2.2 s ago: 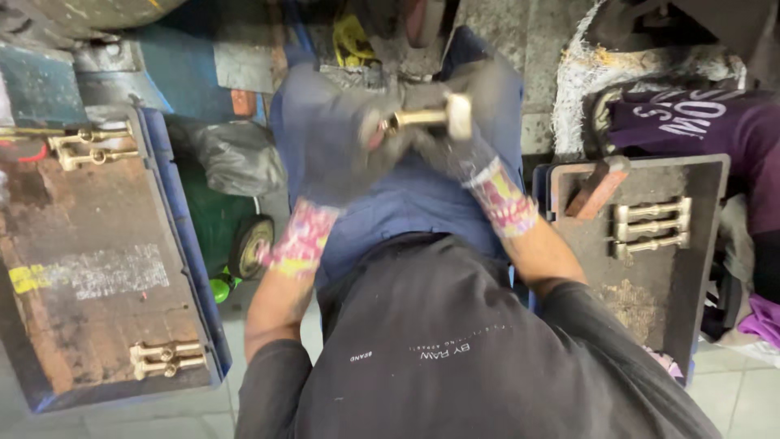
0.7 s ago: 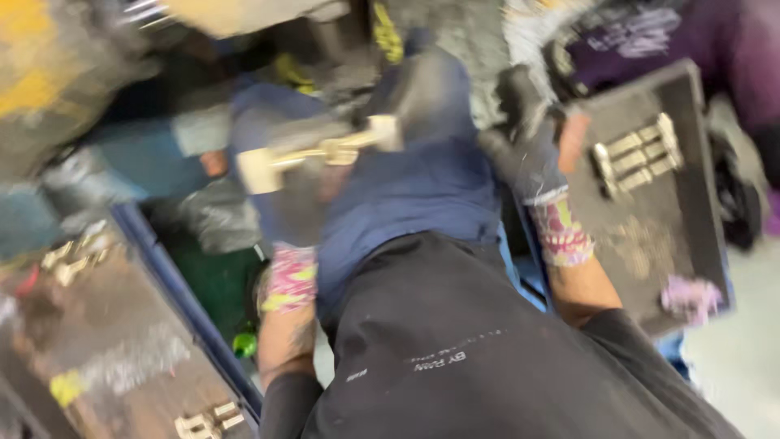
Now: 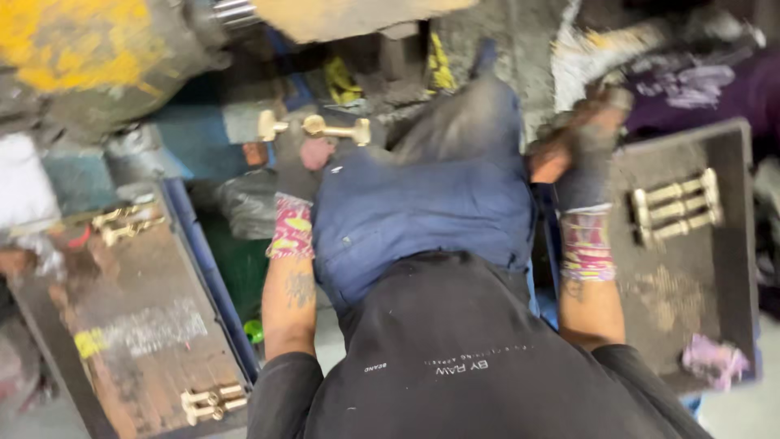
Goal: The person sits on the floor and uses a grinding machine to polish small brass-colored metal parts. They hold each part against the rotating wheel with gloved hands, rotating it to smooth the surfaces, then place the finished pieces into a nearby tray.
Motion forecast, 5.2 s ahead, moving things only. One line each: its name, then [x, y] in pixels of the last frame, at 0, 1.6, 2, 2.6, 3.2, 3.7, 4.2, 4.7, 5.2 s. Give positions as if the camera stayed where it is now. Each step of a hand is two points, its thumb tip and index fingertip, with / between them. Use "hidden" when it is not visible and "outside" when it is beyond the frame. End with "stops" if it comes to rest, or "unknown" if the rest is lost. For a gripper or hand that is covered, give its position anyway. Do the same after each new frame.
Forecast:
brass T-shaped pipe fitting: [314, 127] [302, 132] [309, 132] [392, 165] [417, 166] outside [456, 112] [380, 166] [297, 143]
reddish-brown polishing compound bar: [573, 140] [612, 222] stops
left hand: [318, 118]/[302, 106] [291, 133]/[302, 127] [291, 132]/[304, 132] [381, 180]/[368, 152] [374, 187]/[397, 161] [326, 185]/[347, 178] [381, 186]/[369, 142] [372, 171]/[366, 157] [305, 155]/[288, 134]
right hand: [518, 155]/[529, 141] outside outside [390, 193]/[388, 154] [416, 171]/[403, 164] outside [463, 151]/[470, 106] [452, 188]/[469, 113] outside

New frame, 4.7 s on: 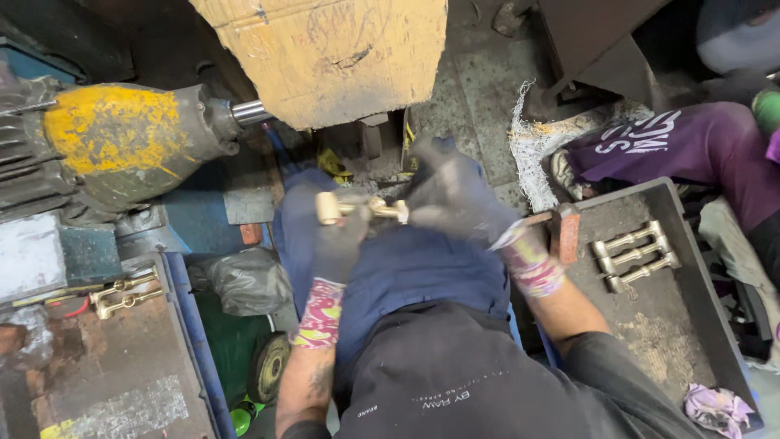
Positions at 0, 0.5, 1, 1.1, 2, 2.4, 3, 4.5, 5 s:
brass T-shaped pipe fitting: [366, 209] [295, 203] [311, 203] [312, 199] [311, 201] [305, 207] [319, 192] [425, 188] [384, 172]
reddish-brown polishing compound bar: [564, 234] [564, 234] [564, 234] [564, 234] [550, 206] [370, 204] [537, 149] [566, 224] [566, 224]
left hand: [359, 212]/[354, 203] [302, 212]/[288, 197] [316, 219]/[303, 202] [317, 219]/[301, 198] [310, 216]/[298, 197] [301, 217]/[295, 201] [319, 207]/[310, 188] [363, 204]/[368, 188] [371, 182]/[375, 171]
right hand: [423, 208]/[429, 151] [567, 50]/outside [526, 27]/outside [523, 86]/[569, 16] [542, 175]/[574, 161] [360, 193]/[370, 181] [505, 162]/[533, 136] [416, 209]/[410, 195] [397, 189]/[406, 165]

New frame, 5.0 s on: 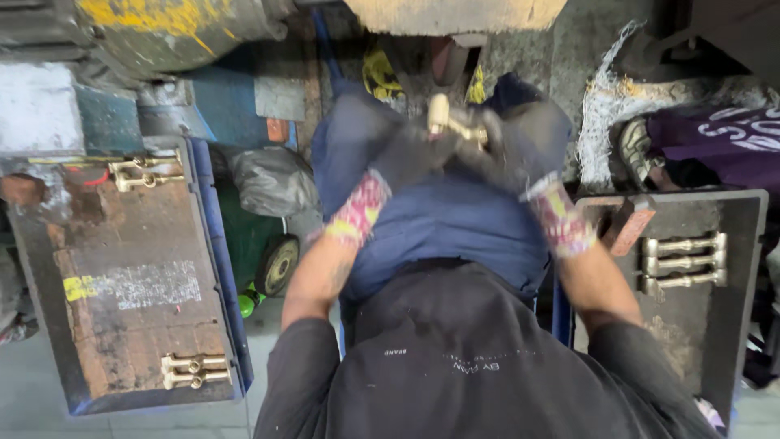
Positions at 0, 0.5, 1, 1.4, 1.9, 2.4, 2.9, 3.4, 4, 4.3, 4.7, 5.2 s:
brass T-shaped pipe fitting: [461, 127] [446, 111] [465, 117] [457, 120] [446, 114] [465, 117] [451, 114] [482, 163] [516, 204] [473, 121] [467, 112] [468, 141]
left hand: [447, 137]/[453, 124] [444, 125]/[440, 133] [463, 129]/[458, 139] [457, 132]/[455, 138] [447, 127]/[447, 132] [465, 127]/[466, 132] [451, 123]/[452, 129] [471, 181]/[467, 146] [494, 206]/[494, 188] [478, 131]/[477, 140] [462, 123]/[461, 133] [462, 163]/[459, 133]
right hand: [468, 149]/[485, 124] [449, 122]/[463, 112] [458, 129]/[475, 120] [453, 131]/[468, 120] [444, 125]/[462, 118] [459, 126]/[475, 118] [448, 122]/[462, 115] [474, 174]/[484, 142] [503, 214]/[525, 174] [475, 132]/[497, 113] [480, 120]/[486, 105] [461, 157]/[478, 128]

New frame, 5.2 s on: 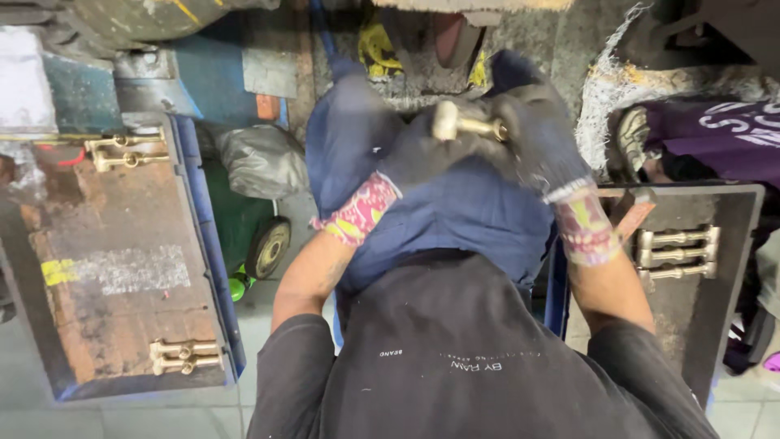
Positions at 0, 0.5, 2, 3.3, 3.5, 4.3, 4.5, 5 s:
brass T-shaped pipe fitting: [481, 127] [460, 115] [461, 131] [451, 115] [447, 113] [464, 159] [449, 114] [432, 101]
left hand: [473, 150]/[471, 118] [466, 117]/[461, 118] [463, 136]/[456, 114] [468, 106]/[454, 98] [462, 108]/[452, 100] [440, 192]/[451, 132] [433, 140]/[430, 113] [419, 126]/[418, 109]
right hand: [474, 145]/[493, 113] [458, 129]/[460, 114] [463, 138]/[464, 110] [445, 125]/[444, 112] [440, 125]/[438, 113] [456, 175]/[491, 128] [439, 134]/[453, 102] [424, 116]/[423, 110]

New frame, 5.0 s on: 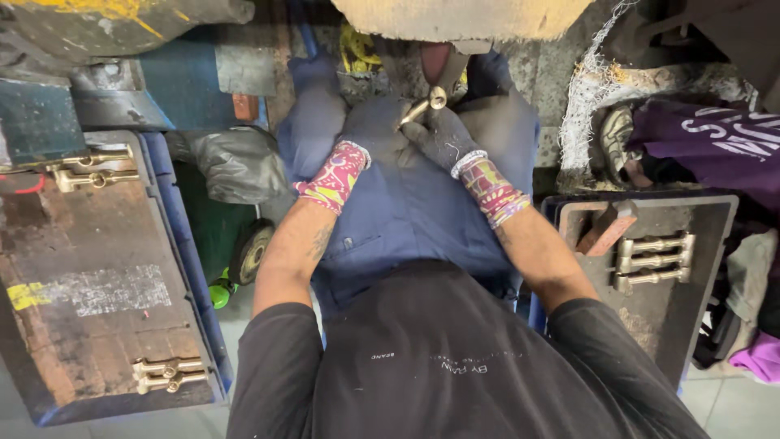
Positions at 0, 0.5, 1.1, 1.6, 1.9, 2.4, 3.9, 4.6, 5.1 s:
brass T-shaped pipe fitting: [416, 112] [422, 105] [412, 102] [421, 107] [409, 103] [437, 163] [419, 104] [423, 145] [467, 210]
left hand: [402, 138]/[401, 119] [407, 128]/[408, 108] [397, 134]/[397, 112] [408, 134]/[407, 113] [394, 137]/[391, 121] [401, 174]/[404, 159] [406, 128]/[404, 110] [396, 158]/[399, 139] [427, 214]/[446, 183]
right hand: [407, 128]/[406, 122] [411, 119]/[416, 106] [402, 121]/[404, 112] [408, 120]/[411, 111] [397, 122]/[399, 117] [422, 171]/[433, 149] [405, 119]/[410, 109] [410, 154]/[423, 135] [486, 195]/[462, 179]

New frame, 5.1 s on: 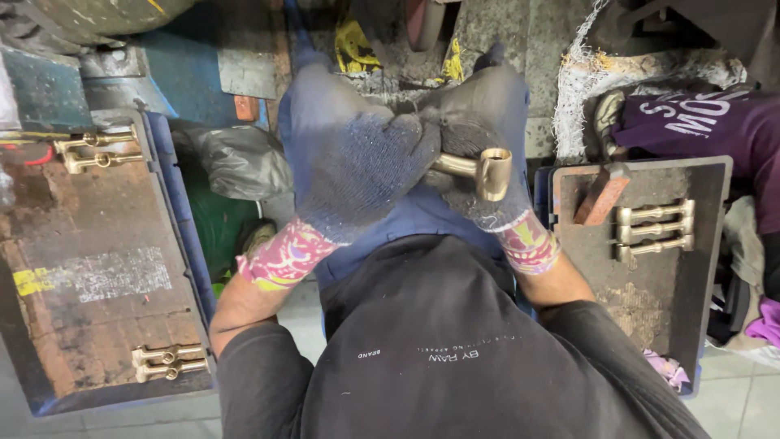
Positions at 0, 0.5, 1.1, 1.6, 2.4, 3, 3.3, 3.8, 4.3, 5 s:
brass T-shaped pipe fitting: [453, 165] [412, 90] [403, 98] [465, 157] [440, 81] [432, 82] [446, 84] [429, 84] stops
left hand: [410, 159]/[426, 123] [408, 113]/[407, 92] [400, 123]/[401, 104] [415, 145]/[412, 117] [440, 95]/[435, 108] [438, 94]/[441, 99] [450, 96]/[449, 104] [433, 93]/[438, 97] [438, 95]/[438, 97] [440, 94]/[445, 98]
right hand: [474, 156]/[451, 146] [406, 99]/[409, 82] [399, 108]/[398, 96] [465, 149]/[444, 150] [444, 106]/[455, 92] [435, 99]/[447, 93] [441, 101]/[455, 96] [427, 104]/[439, 88] stops

